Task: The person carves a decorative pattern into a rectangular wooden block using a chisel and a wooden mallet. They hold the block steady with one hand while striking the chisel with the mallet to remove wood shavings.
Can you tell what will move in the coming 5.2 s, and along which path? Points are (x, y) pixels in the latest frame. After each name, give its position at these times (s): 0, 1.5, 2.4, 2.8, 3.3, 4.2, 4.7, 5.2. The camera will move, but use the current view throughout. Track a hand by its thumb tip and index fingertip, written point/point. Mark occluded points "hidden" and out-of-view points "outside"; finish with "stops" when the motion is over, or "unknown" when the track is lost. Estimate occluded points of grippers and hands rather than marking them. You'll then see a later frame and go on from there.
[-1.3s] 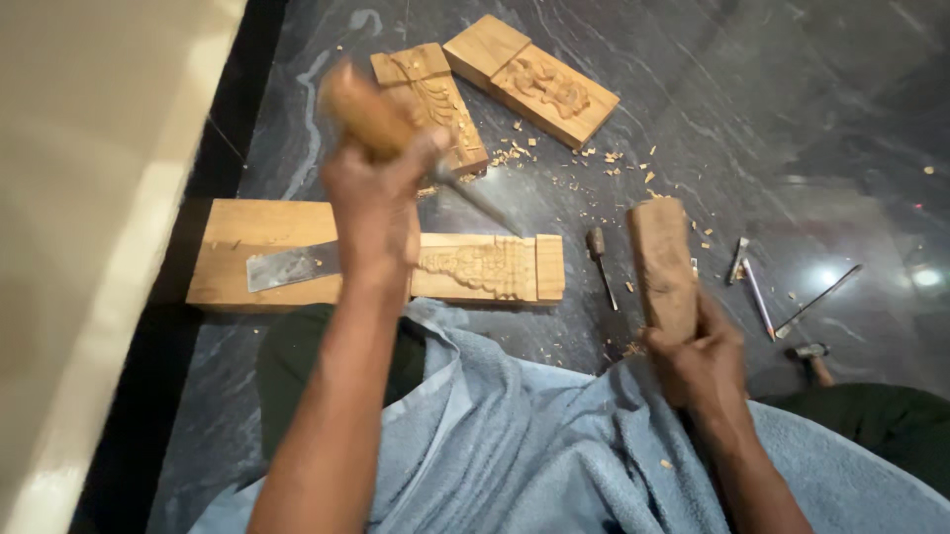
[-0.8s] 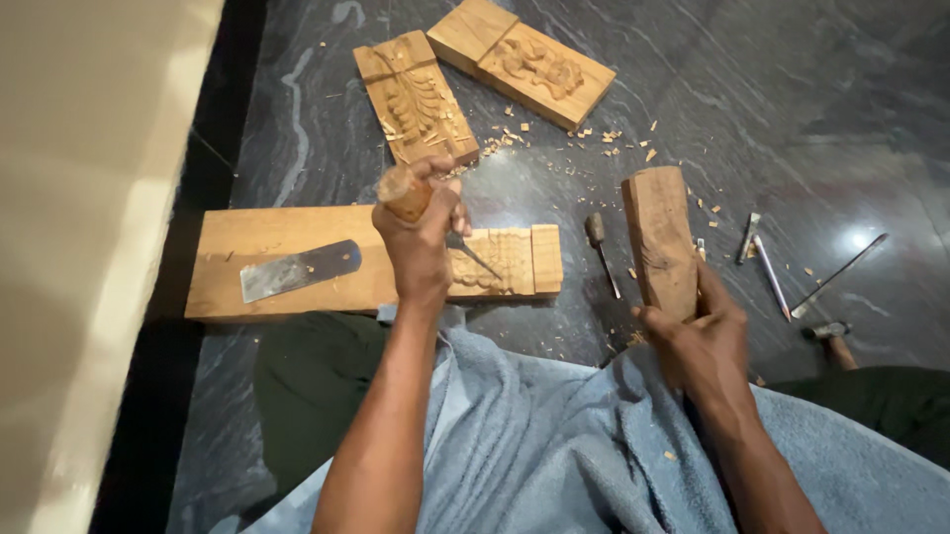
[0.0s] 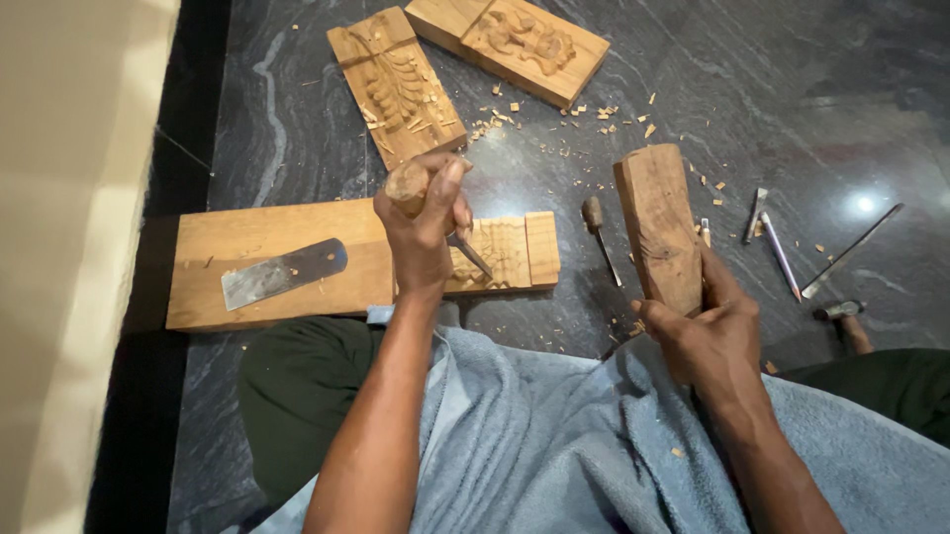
wooden-handled chisel: (435, 218) (461, 210) (445, 211) (457, 217) (463, 219) (417, 214) (455, 223) (456, 225)
wooden block mallet: (662, 242) (456, 70) (701, 185) (704, 180) (691, 184) (690, 152) (743, 158) (727, 162)
left hand: (454, 168)/(463, 169) (495, 188)/(490, 183) (488, 177)/(479, 160) (496, 182)/(487, 171) (504, 182)/(500, 172) (417, 164)/(414, 146) (490, 190)/(484, 171) (491, 193)/(488, 176)
right hand: (642, 306)/(686, 241) (526, 157)/(484, 6) (657, 260)/(736, 182) (660, 257)/(743, 171) (647, 263)/(728, 170) (628, 250)/(728, 146) (674, 242)/(771, 163) (664, 243)/(764, 161)

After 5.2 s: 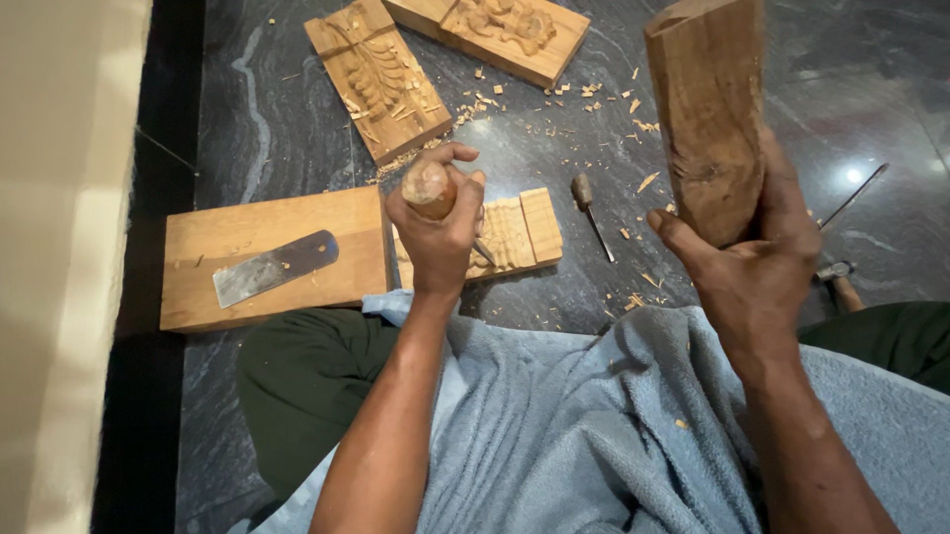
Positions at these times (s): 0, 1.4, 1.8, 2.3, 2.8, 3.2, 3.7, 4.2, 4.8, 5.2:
wooden-handled chisel: (444, 209) (452, 214) (441, 212) (440, 215) (440, 204) (445, 208) (469, 211) (452, 192) (436, 198) (438, 194)
wooden block mallet: (712, 131) (480, 144) (436, 136) (399, 148) (378, 99) (406, 64) (446, 136) (636, 116) (669, 177) (657, 178)
left hand: (478, 175)/(473, 157) (489, 185)/(469, 184) (477, 192)/(447, 182) (469, 190)/(424, 177) (470, 189)/(437, 176) (476, 190)/(473, 170) (506, 191)/(498, 179) (493, 165)/(485, 138) (467, 161)/(461, 147) (468, 157)/(462, 143)
right hand: (653, 216)/(749, 127) (571, 198)/(529, 89) (532, 188)/(466, 77) (504, 174)/(404, 83) (489, 158)/(415, 35) (499, 139)/(436, 11) (544, 162)/(475, 85) (633, 197)/(688, 88) (650, 249)/(708, 153) (642, 253)/(699, 158)

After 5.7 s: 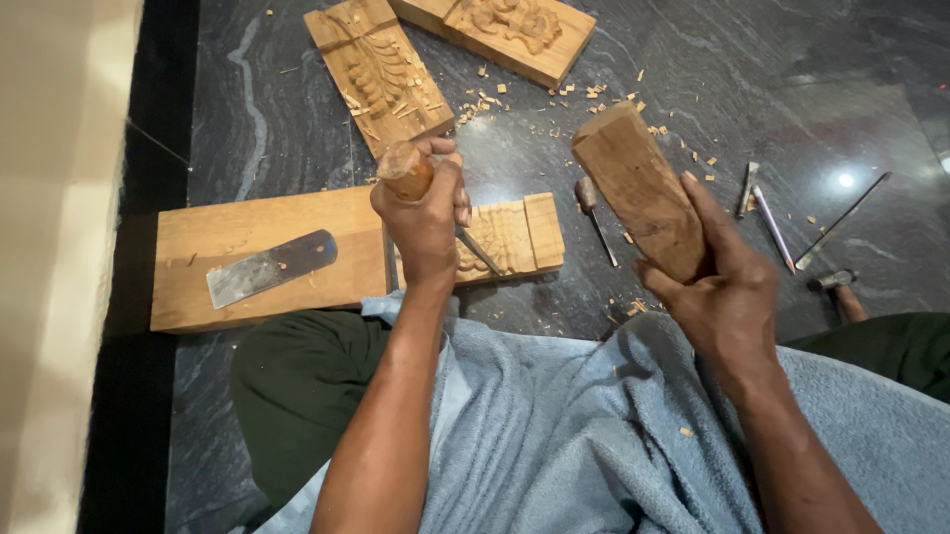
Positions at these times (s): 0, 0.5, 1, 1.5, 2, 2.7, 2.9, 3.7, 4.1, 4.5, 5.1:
wooden-handled chisel: (432, 203) (439, 199) (438, 201) (450, 191) (441, 185) (450, 176) (447, 181) (409, 188) (454, 199) (462, 198) (503, 208)
wooden block mallet: (646, 197) (635, 210) (634, 208) (627, 199) (444, 72) (443, 26) (442, 90) (661, 130) (710, 135) (695, 134) (539, 141)
left hand: (453, 160)/(449, 146) (472, 157)/(463, 139) (470, 159)/(464, 146) (486, 159)/(479, 141) (476, 161)/(470, 144) (482, 161)/(477, 137) (483, 160)/(474, 144) (426, 146)/(421, 122) (486, 171)/(480, 150) (494, 171)/(491, 151) (545, 195)/(534, 185)
right hand: (639, 269)/(688, 179) (630, 278)/(676, 191) (629, 278)/(676, 187) (620, 272)/(672, 173) (528, 133)/(487, 17) (515, 102)/outside (548, 121)/(485, 24) (626, 226)/(709, 116) (657, 224)/(752, 125) (648, 225)/(742, 122) (611, 203)/(610, 98)

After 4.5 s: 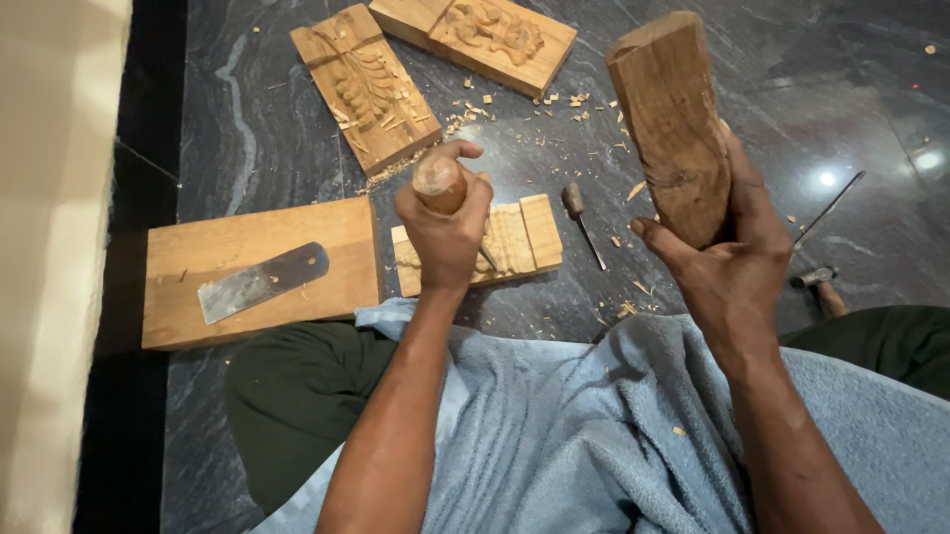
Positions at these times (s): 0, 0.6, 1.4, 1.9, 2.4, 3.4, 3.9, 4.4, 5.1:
wooden-handled chisel: (451, 203) (492, 212) (636, 248) (617, 236) (607, 216) (609, 227) (595, 223) (582, 210) (581, 202)
wooden block mallet: (675, 136) (525, 146) (834, 174) (798, 175) (792, 163) (772, 167) (754, 174) (742, 172) (700, 157)
left hand: (482, 176)/(478, 157) (533, 199)/(521, 189) (694, 264)/(679, 212) (673, 236)/(646, 203) (661, 207)/(636, 171) (659, 211)/(650, 186) (657, 213)/(622, 192) (645, 197)/(606, 180) (627, 188)/(605, 162)
right hand: (633, 225)/(720, 125) (596, 205)/(592, 103) (764, 233)/(803, 208) (738, 232)/(776, 210) (727, 232)/(780, 193) (710, 237)/(763, 192) (707, 245)/(759, 190) (692, 241)/(751, 176) (679, 234)/(736, 141)

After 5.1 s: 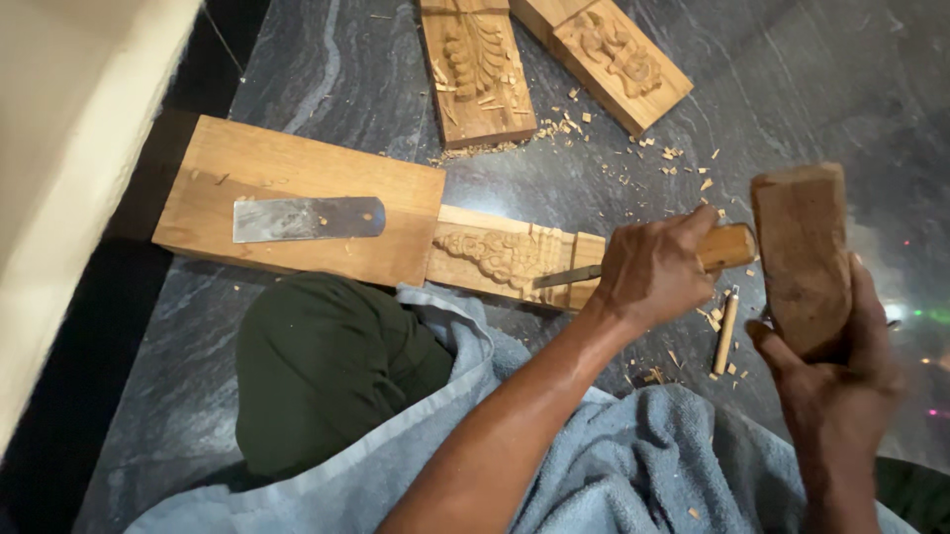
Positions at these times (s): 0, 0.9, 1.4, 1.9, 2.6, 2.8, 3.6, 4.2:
wooden block mallet: (806, 267) (865, 284) (863, 286) (877, 280) (823, 265) (817, 270) (855, 281) (805, 282)
left hand: (713, 264)/(703, 232) (721, 274)/(712, 251) (712, 264)/(707, 256) (715, 262)/(707, 238) (698, 255)/(698, 232) (707, 251)/(702, 228) (708, 276)/(703, 258) (704, 264)/(696, 255)
right hand: (752, 329)/(850, 267) (780, 328)/(855, 295) (780, 332)/(854, 299) (782, 332)/(875, 297) (768, 327)/(878, 269) (763, 337)/(869, 283) (771, 326)/(867, 284) (751, 343)/(858, 275)

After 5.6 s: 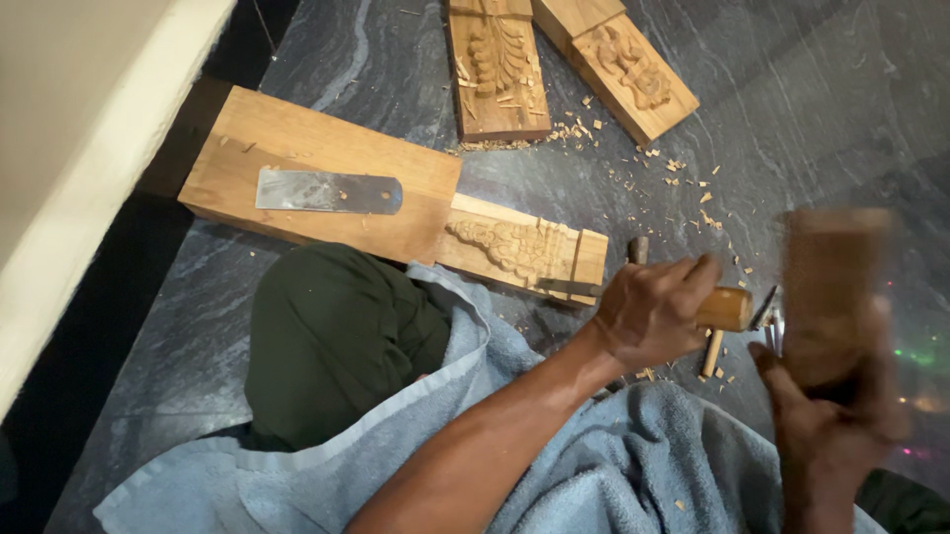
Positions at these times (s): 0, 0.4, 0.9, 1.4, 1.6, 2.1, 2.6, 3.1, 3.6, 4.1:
wooden-handled chisel: (662, 300) (664, 309) (548, 153) (691, 274) (682, 312) (667, 319) (667, 317) (666, 308) (659, 302) (657, 304)
wooden block mallet: (833, 306) (839, 321) (840, 328) (822, 313) (819, 310) (804, 306) (805, 308) (832, 328) (835, 338) (805, 337)
left hand: (702, 304)/(706, 275) (704, 302)/(716, 285) (603, 126)/(592, 94) (729, 287)/(746, 228) (731, 334)/(736, 286) (723, 329)/(706, 306) (717, 324)/(705, 305) (727, 315)/(701, 292) (714, 321)/(691, 282) (713, 311)/(685, 294)
right hand: (758, 352)/(872, 304) (754, 354)/(842, 325) (763, 366)/(846, 328) (749, 354)/(801, 324) (757, 349)/(802, 323) (743, 346)/(787, 323) (744, 353)/(791, 327) (749, 373)/(842, 333) (746, 376)/(838, 327) (749, 381)/(841, 341)

